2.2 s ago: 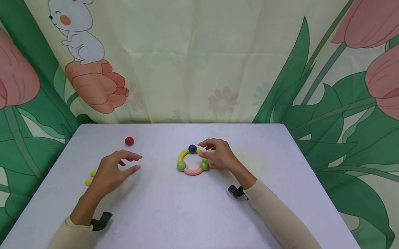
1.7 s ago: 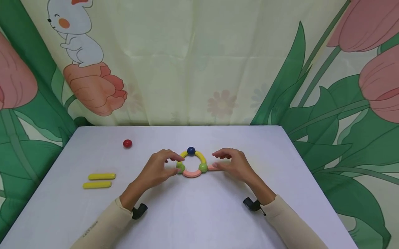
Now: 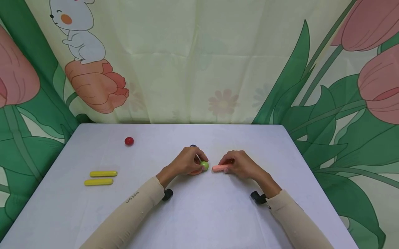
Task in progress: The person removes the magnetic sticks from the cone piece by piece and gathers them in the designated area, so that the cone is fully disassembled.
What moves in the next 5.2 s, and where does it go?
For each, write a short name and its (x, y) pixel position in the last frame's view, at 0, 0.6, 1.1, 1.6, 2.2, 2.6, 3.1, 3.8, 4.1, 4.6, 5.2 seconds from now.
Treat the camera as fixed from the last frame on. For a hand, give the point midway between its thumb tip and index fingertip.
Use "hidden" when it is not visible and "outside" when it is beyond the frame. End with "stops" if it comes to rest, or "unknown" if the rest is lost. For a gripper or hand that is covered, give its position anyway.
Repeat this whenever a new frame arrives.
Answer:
straight pink magnetic stick: (221, 168) (241, 162) (250, 163) (251, 164) (256, 163) stops
curved pink magnetic stick: (196, 173) (196, 173) (196, 173) (196, 173) (196, 173) (196, 173) (200, 171) (200, 174) (201, 175) (205, 176) (206, 174)
green magnetic ball: hidden hidden hidden hidden hidden (185, 167) (189, 167) (189, 167) (185, 164) (179, 160) (177, 157)
left hand: (208, 166) (208, 166) (208, 167) (210, 165) (196, 164) (189, 169) (193, 169) (192, 168) (189, 166) (184, 162) (183, 159)
right hand: (224, 169) (244, 163) (253, 164) (254, 164) (244, 161) (226, 163) (203, 169) (199, 173) (200, 174) (203, 175) (210, 163)

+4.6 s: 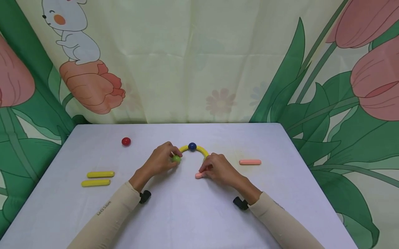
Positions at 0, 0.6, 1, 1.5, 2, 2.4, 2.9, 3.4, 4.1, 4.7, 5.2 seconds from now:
green magnetic ball: (176, 159) (175, 157) (174, 155) (174, 154) (173, 146) (175, 142) (179, 138) stops
curved yellow magnetic stick: (203, 151) (202, 149) (201, 149) (201, 150) (203, 152) (203, 153) (202, 153) (202, 153) (203, 153) (206, 159) hidden
curved yellow magnetic stick: (183, 149) (183, 148) (183, 147) (183, 147) (184, 144) (186, 141) (188, 140) stops
left hand: (181, 161) (180, 159) (179, 157) (178, 156) (177, 147) (179, 142) (181, 138) (182, 136) (188, 140) (203, 160) (206, 165)
right hand: (200, 174) (207, 162) (206, 162) (206, 162) (207, 166) (205, 167) (203, 168) (203, 168) (204, 165) (208, 174) (205, 178)

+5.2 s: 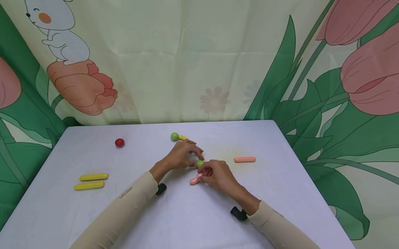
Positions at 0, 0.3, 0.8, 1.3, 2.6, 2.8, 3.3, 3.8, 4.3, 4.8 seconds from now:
curved pink magnetic stick: (197, 179) (198, 180) (201, 177) (200, 177) (228, 166) (228, 166) (228, 165) (228, 162) stops
green magnetic ball: (200, 165) (201, 163) (201, 162) (202, 162) (201, 164) (201, 165) (202, 168) (195, 173) (189, 171) (188, 169)
left hand: (201, 164) (202, 163) (202, 162) (202, 162) (202, 164) (202, 164) (202, 167) (201, 170) (194, 166) (191, 172)
right hand: (200, 177) (202, 176) (205, 171) (205, 170) (227, 158) (227, 157) (227, 157) (220, 155) (207, 157) (195, 158)

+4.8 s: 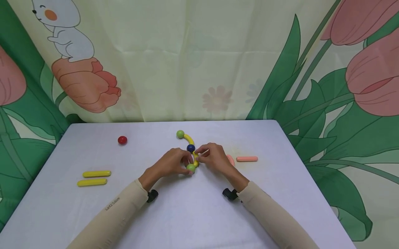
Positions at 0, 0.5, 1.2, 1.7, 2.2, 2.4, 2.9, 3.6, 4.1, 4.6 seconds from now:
green magnetic ball: (191, 168) (192, 168) (184, 167) (163, 157) (141, 146) (132, 143) (114, 140) (110, 141) stops
left hand: (194, 171) (195, 170) (186, 169) (165, 158) (142, 147) (133, 144) (115, 141) (110, 142) stops

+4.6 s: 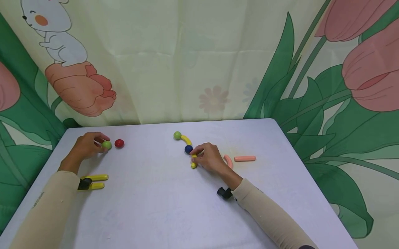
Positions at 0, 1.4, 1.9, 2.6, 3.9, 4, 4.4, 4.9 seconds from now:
curved yellow magnetic stick: (194, 160) (194, 160) (194, 160) (195, 161) (211, 162) (214, 162) (220, 162) (221, 163)
left hand: (108, 146) (118, 136) (170, 144) (192, 151) stops
right hand: (192, 158) (192, 158) (193, 157) (195, 156) (211, 157) (213, 157) (218, 157) (220, 158)

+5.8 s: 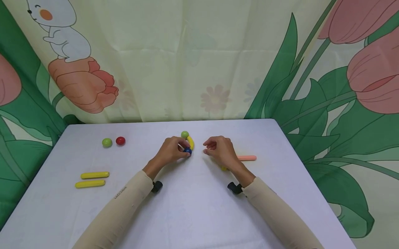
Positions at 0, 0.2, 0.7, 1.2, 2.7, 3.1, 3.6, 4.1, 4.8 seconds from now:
dark blue magnetic ball: (188, 151) (187, 151) (187, 152) (188, 154) (125, 147) (110, 149) (103, 152) stops
left hand: (191, 153) (191, 152) (191, 152) (191, 155) (125, 148) (110, 149) (102, 153) (102, 153) (103, 146)
right hand: (205, 149) (199, 146) (191, 141) stops

